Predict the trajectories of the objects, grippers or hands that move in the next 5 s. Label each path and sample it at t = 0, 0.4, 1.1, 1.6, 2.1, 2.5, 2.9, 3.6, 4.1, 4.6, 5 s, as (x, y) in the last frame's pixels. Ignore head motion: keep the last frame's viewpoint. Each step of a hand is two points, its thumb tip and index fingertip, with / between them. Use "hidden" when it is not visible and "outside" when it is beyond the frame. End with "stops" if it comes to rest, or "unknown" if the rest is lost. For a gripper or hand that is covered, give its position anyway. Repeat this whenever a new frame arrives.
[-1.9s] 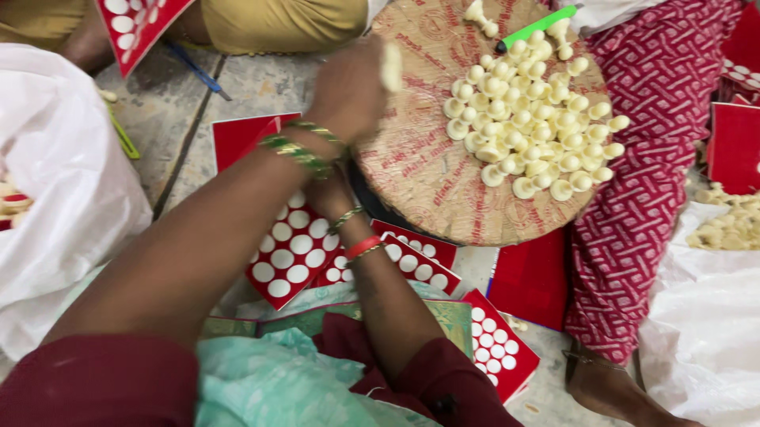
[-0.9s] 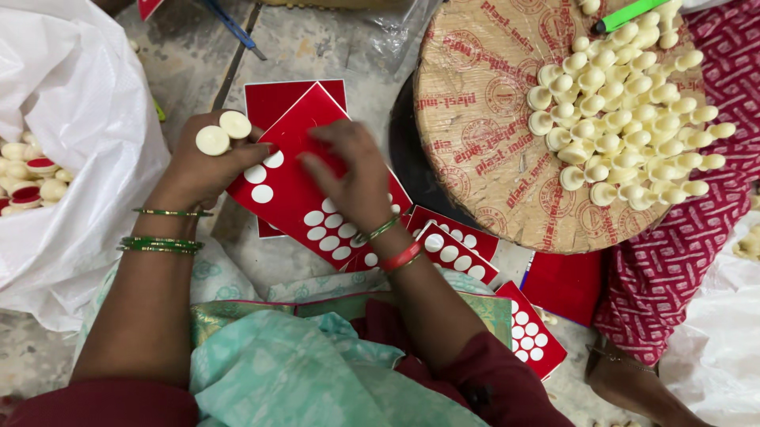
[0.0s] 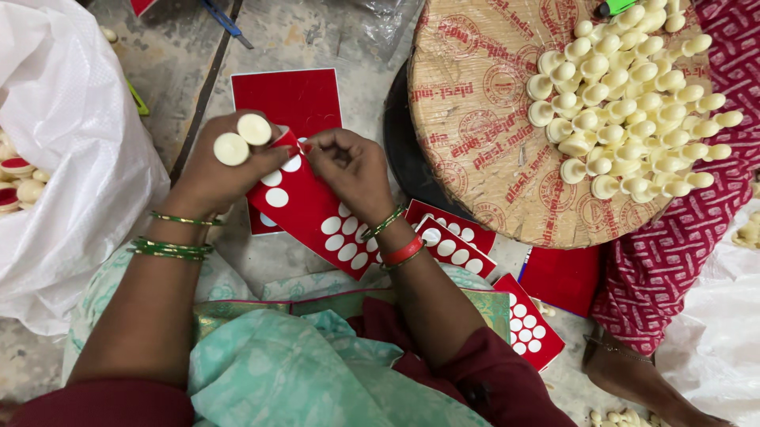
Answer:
red felt sticker sheet: (309, 206) (310, 196) (317, 219) (336, 214) (330, 190) (317, 192) (302, 211) (305, 210) (305, 225) (305, 233) (310, 217)
pair of cream chess pawns: (242, 139) (251, 150) (272, 160) (279, 176) (248, 166) (227, 143) (219, 135) (234, 141) (270, 146) (276, 148) (277, 150)
round red felt sticker: (297, 145) (305, 131) (288, 145) (294, 161) (262, 152) (239, 130) (230, 120) (244, 125) (275, 130) (281, 133) (285, 134)
round red felt sticker: hidden hidden hidden hidden hidden hidden hidden hidden (286, 151) (281, 158) (278, 164)
left hand: (287, 156)/(280, 145) (284, 160)/(272, 152) (300, 172)/(294, 155) (308, 177)/(302, 160) (301, 167)/(280, 164) (278, 156)/(272, 142) (283, 144)/(264, 147) (289, 150)/(279, 142) (294, 154)/(282, 142) stops
right hand: (313, 151)/(308, 147) (321, 143)/(322, 134) (295, 164)/(300, 155) (297, 165)/(291, 137) (354, 120)/(365, 112) (332, 127)/(344, 100) (296, 156)/(306, 125) (318, 149)/(310, 143) (298, 170)/(304, 159) (285, 179)/(288, 170) (291, 181)/(287, 144)

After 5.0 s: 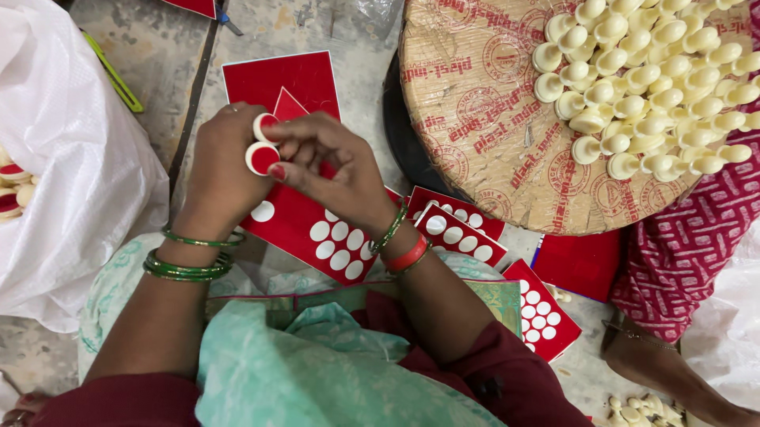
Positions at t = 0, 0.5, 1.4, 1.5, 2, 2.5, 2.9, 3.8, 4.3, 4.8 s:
red felt sticker sheet: (303, 211) (309, 224) (308, 175) (285, 158) (295, 142) (299, 144) (288, 134) (301, 143) (276, 168) (270, 192)
pair of cream chess pawns: (264, 144) (280, 152) hidden hidden hidden hidden hidden hidden hidden hidden
pair of cream chess pawns: hidden hidden hidden hidden hidden hidden (443, 42) (185, 134) stops
round red felt sticker: (268, 126) (286, 135) hidden hidden hidden hidden hidden hidden hidden hidden
left hand: (280, 150)/(269, 136) (297, 157)/(283, 144) (20, 131)/outside (158, 108)/(70, 58) (540, 87)/(583, 22) (467, 54)/(452, 33) (419, 68)/(412, 30) (255, 129)/(220, 135) (256, 137)/(219, 146) (256, 139)/(221, 148)
right hand: (276, 177)/(268, 138) (275, 164)/(293, 139) (323, 94)/(328, 98) (336, 86)/(336, 94) (340, 102)/(338, 93) (337, 82)/(339, 90) (321, 102)/(339, 88) (358, 84)/(356, 84) (274, 156)/(276, 108) (273, 162)/(268, 123)

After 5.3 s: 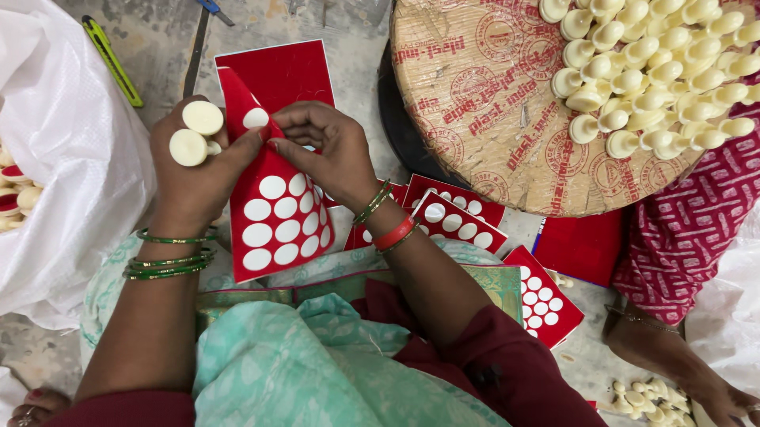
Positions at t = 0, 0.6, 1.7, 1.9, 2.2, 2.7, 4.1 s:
red felt sticker sheet: (273, 178) (275, 184) (278, 195) (278, 191) (278, 196) (283, 185) (289, 166)
pair of cream chess pawns: (195, 133) (218, 146) (244, 157) (243, 156) (243, 157) (240, 162) (168, 137)
round red felt sticker: hidden (293, 124) (254, 137) (257, 134) (254, 137) (248, 144) (175, 117)
left hand: (260, 134)/(228, 140) (268, 140)/(243, 147) (278, 155)/(261, 137) (278, 158)/(262, 133) (276, 154)/(261, 133) (274, 159)/(258, 140) (248, 137)/(210, 137)
right hand: (278, 145)/(278, 120) (304, 128)/(299, 123) (267, 159)/(267, 147) (273, 153)/(274, 140) (267, 155)/(268, 147) (275, 144)/(262, 127) (302, 122)/(318, 65)

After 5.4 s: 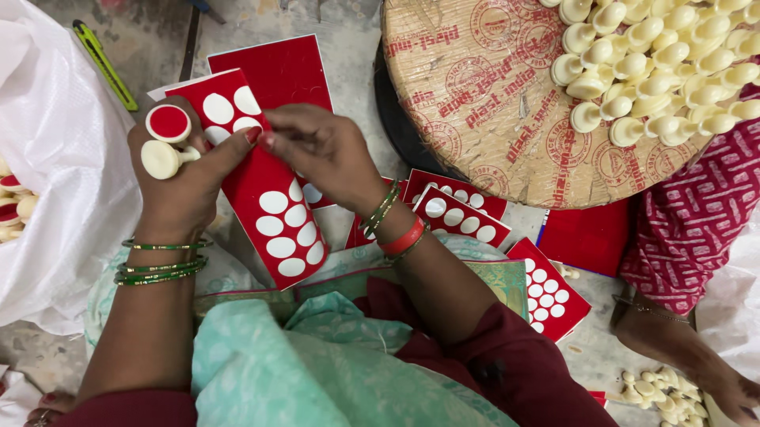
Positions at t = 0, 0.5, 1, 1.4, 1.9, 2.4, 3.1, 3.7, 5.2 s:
red felt sticker sheet: (255, 178) (257, 181) (255, 183) (256, 189) (263, 213) (264, 216) (272, 208) (272, 172) (245, 131)
pair of cream chess pawns: (164, 142) (174, 147) (183, 145) (174, 143) (229, 143) (232, 144) (241, 150) (149, 135) hidden
round red felt sticker: (169, 122) (179, 126) (189, 125) (183, 124) (230, 127) (233, 127) (244, 133) (154, 115) hidden
round red felt sticker: hidden hidden (271, 134) (281, 142) (235, 153) (234, 154) (241, 165) (138, 153) hidden
left hand: (248, 134)/(208, 155) (254, 141)/(219, 156) (258, 141)/(232, 139) (256, 152)/(222, 151) (259, 141)/(235, 143) (251, 140)/(234, 144) (265, 149)/(246, 142) (234, 139)/(197, 153) unknown
right hand: (272, 142)/(262, 117) (282, 135)/(273, 125) (282, 138)/(274, 129) (289, 144)/(282, 139) (254, 160)/(257, 160) (249, 166)/(248, 162) (245, 175)/(242, 134) (300, 104)/(330, 73) (291, 126)/(307, 106)

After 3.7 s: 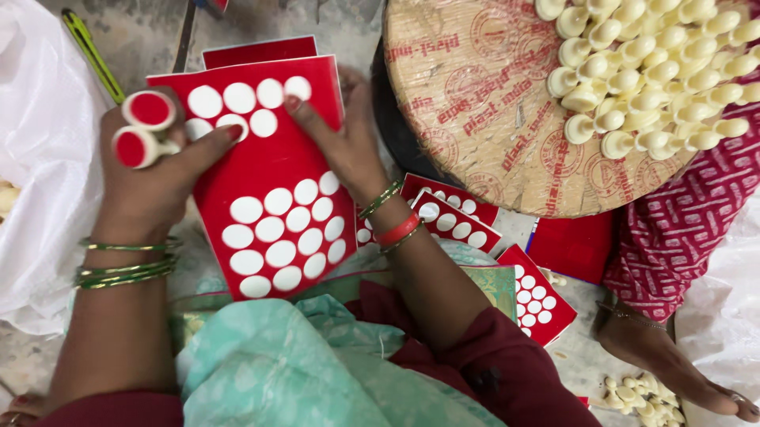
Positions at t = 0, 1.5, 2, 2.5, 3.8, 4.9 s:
red felt sticker sheet: (267, 172) (240, 130) (254, 126) (257, 135) (296, 167) (301, 178)
pair of cream chess pawns: hidden hidden hidden (495, 24) (194, 112) (241, 134)
right hand: (298, 105)/(330, 76) (287, 126)/(303, 106) (286, 112)/(304, 93) (287, 97)/(305, 79) (278, 146)/(289, 116) (279, 129)/(285, 118)

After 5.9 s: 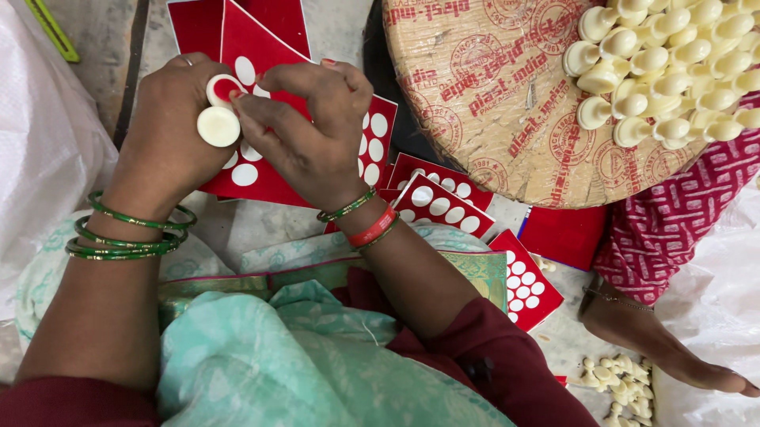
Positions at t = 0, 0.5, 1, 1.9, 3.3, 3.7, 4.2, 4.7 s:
red felt sticker sheet: (279, 166) (283, 154) (301, 165) (276, 161) (275, 190) (275, 190) (274, 196) (286, 186)
pair of cream chess pawns: (221, 110) (210, 111) (227, 129) (151, 89) (218, 101) (221, 103) (216, 102) (233, 112)
round red felt sticker: (227, 90) (216, 94) (237, 112) (156, 69) (221, 86) (223, 87) (220, 87) hidden
round red felt sticker: hidden hidden hidden hidden (227, 107) (226, 106) (215, 111) (234, 125)
left hand: (248, 110)/(235, 109) (244, 122)/(235, 97) (265, 130)/(251, 127) (227, 109)/(183, 113) (247, 112)/(229, 104) (247, 113)/(229, 104) (244, 124)/(227, 105) (248, 122)/(235, 106)
right hand: (241, 112)/(249, 106) (253, 118)/(235, 95) (269, 87)/(253, 72) (254, 108)/(250, 74) (233, 125)/(242, 118) (239, 122)/(247, 118) (231, 138)/(222, 120) (236, 140)/(221, 108)

